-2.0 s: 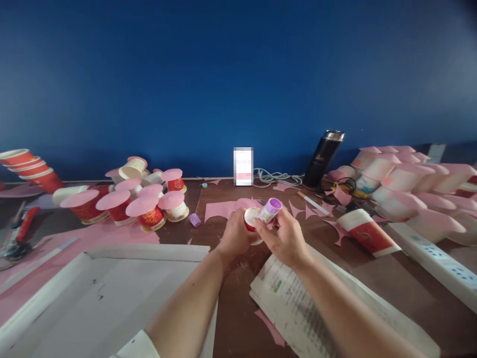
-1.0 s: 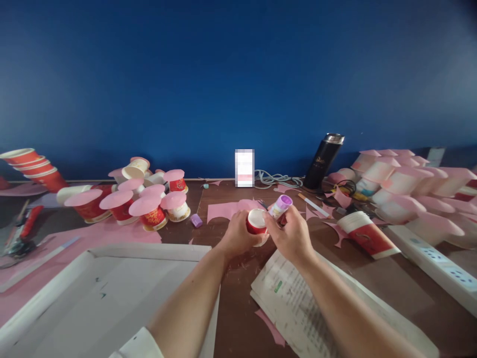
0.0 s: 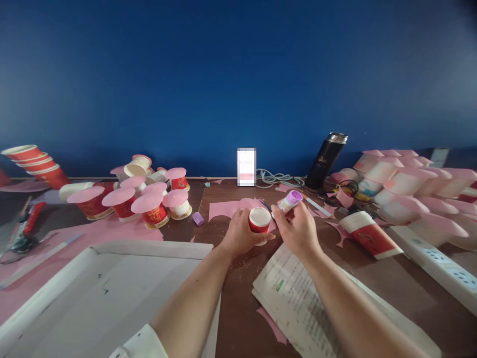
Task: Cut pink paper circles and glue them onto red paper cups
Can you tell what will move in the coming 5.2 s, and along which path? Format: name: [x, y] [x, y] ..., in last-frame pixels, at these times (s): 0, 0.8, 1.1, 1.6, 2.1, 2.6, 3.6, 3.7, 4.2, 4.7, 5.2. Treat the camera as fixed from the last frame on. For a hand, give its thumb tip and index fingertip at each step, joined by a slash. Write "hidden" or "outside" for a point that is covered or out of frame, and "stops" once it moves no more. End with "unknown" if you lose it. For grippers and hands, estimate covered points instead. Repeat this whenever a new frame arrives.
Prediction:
red paper cup: [259, 223] [257, 223] [258, 223] [250, 215] [245, 210] [248, 213] [260, 224] stops
purple glue stick cap: [198, 218] [198, 218] [198, 218] [198, 218] [198, 218] [198, 218] hidden hidden [250, 201] [257, 207] [258, 208]
left hand: [270, 236]/[255, 216] [270, 234]/[256, 217] [270, 234]/[255, 217] [264, 221]/[246, 205] [257, 214]/[233, 193] [259, 217]/[238, 196] [209, 210]/[204, 210] [208, 215]/[204, 213] [247, 207]/[249, 193] [254, 211]/[257, 201] [258, 215]/[258, 203]
right hand: [272, 208]/[278, 207] [266, 212]/[271, 212] [273, 207]/[277, 205] [281, 199]/[284, 203] [279, 201]/[279, 205] [276, 202]/[279, 206] [279, 200]/[281, 203] [279, 200]/[280, 203] [284, 201]/[281, 197] [285, 203]/[280, 195] [279, 206]/[274, 198]

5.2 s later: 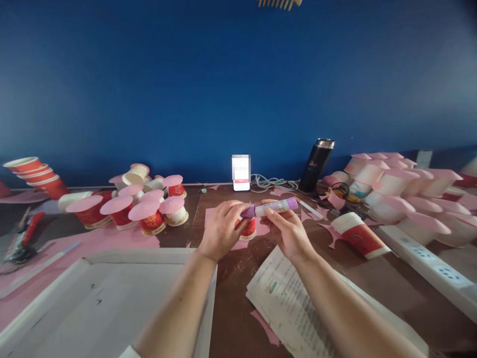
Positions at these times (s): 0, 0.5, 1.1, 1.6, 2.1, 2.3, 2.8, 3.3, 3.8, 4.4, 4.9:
red paper cup: [248, 228] [248, 228] [248, 228] [248, 228] [248, 228] [248, 228] [248, 228] [248, 222] [271, 208] [275, 204] [276, 204]
purple and white glue stick: [277, 207] [277, 208] [277, 207] [276, 208] [300, 205] [300, 208] [310, 210] stops
purple glue stick cap: [248, 212] [250, 213] [250, 213] [253, 213] [278, 198] [286, 199] [296, 200] stops
left hand: [250, 218]/[250, 207] [251, 220]/[252, 206] [252, 221]/[253, 206] [253, 222]/[255, 208] [226, 205]/[227, 192] [219, 210]/[225, 201] [221, 217]/[225, 211] [222, 215]/[225, 211] [233, 203]/[234, 203] [250, 220]/[248, 203] [248, 220]/[250, 206]
right hand: [268, 209]/[265, 202] [267, 210]/[264, 205] [265, 210]/[262, 205] [264, 212]/[259, 212] [289, 197]/[288, 204] [299, 201]/[293, 204] [258, 218]/[259, 201] [242, 230]/[253, 208] [256, 214]/[269, 209] [261, 211]/[273, 205] [262, 211]/[274, 205]

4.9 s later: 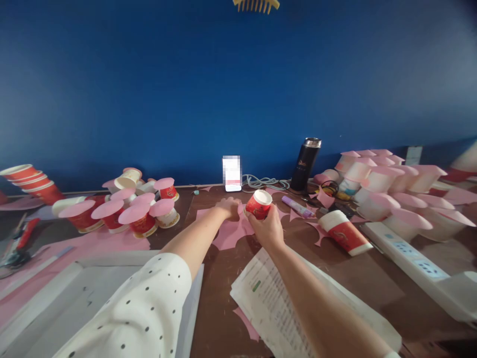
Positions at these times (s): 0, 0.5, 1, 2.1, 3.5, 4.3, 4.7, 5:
red paper cup: [259, 205] [247, 211] [240, 216] [235, 230] stops
pink paper circle: [239, 208] [229, 202] [222, 196] [238, 208] [235, 212] [234, 214] [235, 215] [236, 217]
left hand: [238, 220]/[241, 207] [227, 207]/[229, 193] [216, 196]/[218, 195] [220, 218]/[224, 208] [225, 210]/[222, 218] [225, 207]/[222, 219] [229, 209]/[226, 216] [230, 210]/[225, 218]
right hand: [249, 211]/[262, 205] [241, 220]/[253, 209] [235, 228]/[246, 210] [252, 207]/[255, 213] [245, 208]/[251, 219] [243, 211]/[250, 221] [243, 210]/[248, 220] [240, 208]/[241, 212]

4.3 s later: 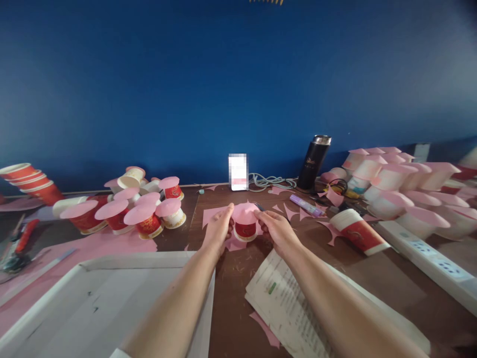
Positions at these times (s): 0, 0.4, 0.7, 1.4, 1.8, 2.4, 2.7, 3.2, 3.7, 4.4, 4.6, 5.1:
red paper cup: [245, 231] [245, 231] [246, 232] [248, 238] [248, 238] [249, 238] [249, 239] [249, 239] stops
pink paper circle: [245, 213] [245, 214] [247, 217] [248, 222] [248, 222] [248, 223] [248, 222] [249, 222] [250, 225] stops
left hand: [235, 206]/[232, 218] [239, 208]/[236, 216] [240, 209]/[235, 218] [243, 209]/[242, 215] [243, 211]/[241, 213] [242, 210]/[240, 215] [243, 211]/[241, 215] [243, 211]/[241, 216] stops
right hand: [255, 210]/[261, 220] [255, 209]/[259, 219] [252, 207]/[251, 211] [251, 211]/[255, 215] [252, 211]/[254, 216] [252, 210]/[254, 216] [253, 210]/[255, 218] [253, 211]/[255, 218] [248, 210]/[251, 213] [251, 211]/[252, 214] [252, 212]/[254, 215] [254, 214]/[255, 217]

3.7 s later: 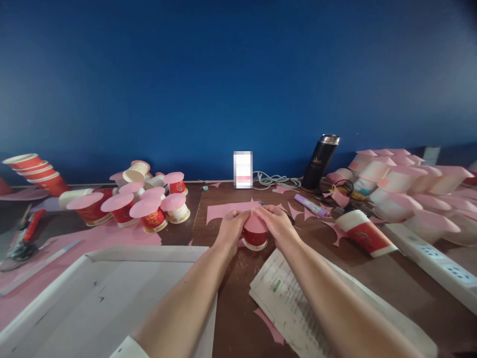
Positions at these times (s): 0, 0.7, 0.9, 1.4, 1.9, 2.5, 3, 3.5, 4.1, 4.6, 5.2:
left hand: [251, 210]/[246, 218] [252, 210]/[248, 216] [252, 211]/[248, 216] [251, 210]/[247, 217] [251, 211]/[247, 217] [247, 208]/[243, 214] [246, 211]/[242, 215] [246, 212]/[243, 214] [245, 211]/[242, 214] [244, 210]/[241, 216] [240, 212]/[236, 206]

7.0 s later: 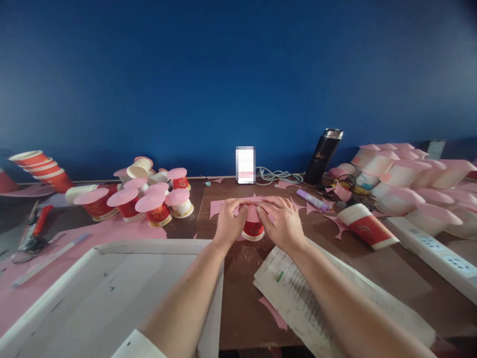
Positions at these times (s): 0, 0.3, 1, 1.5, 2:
left hand: [244, 208]/[252, 204] [243, 208]/[252, 204] [248, 208]/[251, 203] [251, 211]/[254, 202] [252, 215]/[252, 201]

